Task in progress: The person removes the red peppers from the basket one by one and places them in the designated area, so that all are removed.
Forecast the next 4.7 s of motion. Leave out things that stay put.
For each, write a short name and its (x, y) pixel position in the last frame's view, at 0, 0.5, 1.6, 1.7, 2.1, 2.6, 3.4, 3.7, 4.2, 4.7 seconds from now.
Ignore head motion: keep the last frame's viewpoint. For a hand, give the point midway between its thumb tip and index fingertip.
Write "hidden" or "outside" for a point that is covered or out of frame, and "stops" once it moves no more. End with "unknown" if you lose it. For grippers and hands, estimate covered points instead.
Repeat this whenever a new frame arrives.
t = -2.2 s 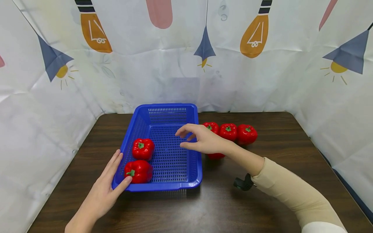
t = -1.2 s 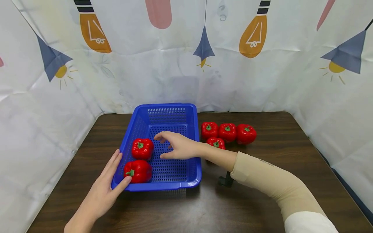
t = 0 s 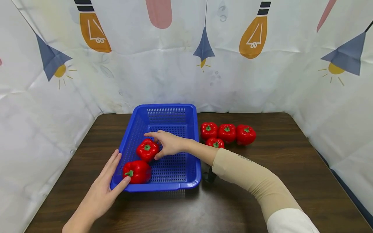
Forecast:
red bell pepper: (147, 150) (150, 150) (168, 141) (172, 140) (190, 137) (207, 134) (230, 128) (232, 129) (240, 132) (244, 134)
right hand: (142, 148) (143, 150) (163, 139) (168, 138) (186, 134) (205, 132) (229, 127) (233, 127) (239, 130) (245, 132)

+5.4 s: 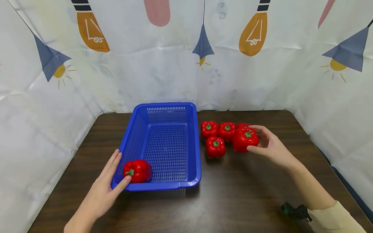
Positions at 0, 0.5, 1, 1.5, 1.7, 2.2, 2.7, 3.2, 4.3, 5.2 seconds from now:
red bell pepper: (245, 140) (242, 146) (240, 147) (238, 149) (237, 150) stops
right hand: (244, 138) (241, 144) (239, 145) (236, 148) (235, 148) (233, 148) (235, 149) (239, 140) (182, 139) (154, 162)

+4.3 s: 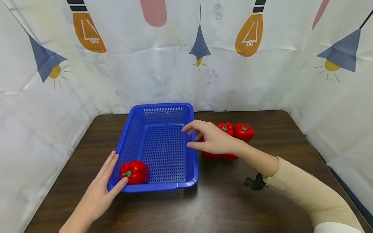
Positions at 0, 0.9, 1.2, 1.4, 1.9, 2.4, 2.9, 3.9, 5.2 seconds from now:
right hand: (180, 139) (151, 164) (145, 164) (142, 169) (138, 174) (135, 174) (136, 174) (137, 174) (141, 171)

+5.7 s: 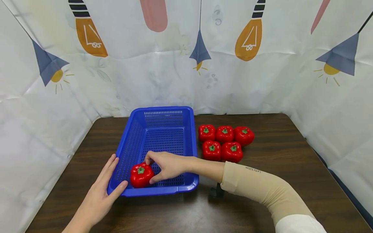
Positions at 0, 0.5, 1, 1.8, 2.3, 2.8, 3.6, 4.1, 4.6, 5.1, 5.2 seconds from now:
red bell pepper: (142, 175) (143, 176) (148, 171) (161, 158) (169, 153) (175, 150) (189, 143) (196, 139) (208, 141) (216, 146) (219, 146)
right hand: (141, 176) (139, 176) (143, 171) (157, 158) (165, 153) (172, 150) (186, 143) (195, 138) (207, 139) (217, 144) (219, 144)

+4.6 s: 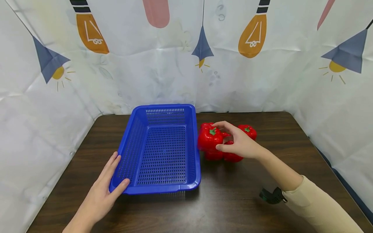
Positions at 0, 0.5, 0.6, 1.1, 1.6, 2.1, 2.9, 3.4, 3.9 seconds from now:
red bell pepper: (210, 139) (219, 144) (221, 144) (231, 147) (239, 149) (253, 142) (269, 146) (266, 150) (265, 151)
right hand: (209, 137) (219, 142) (222, 143) (231, 144) (239, 145) (255, 140) (269, 144) (265, 148) (264, 150)

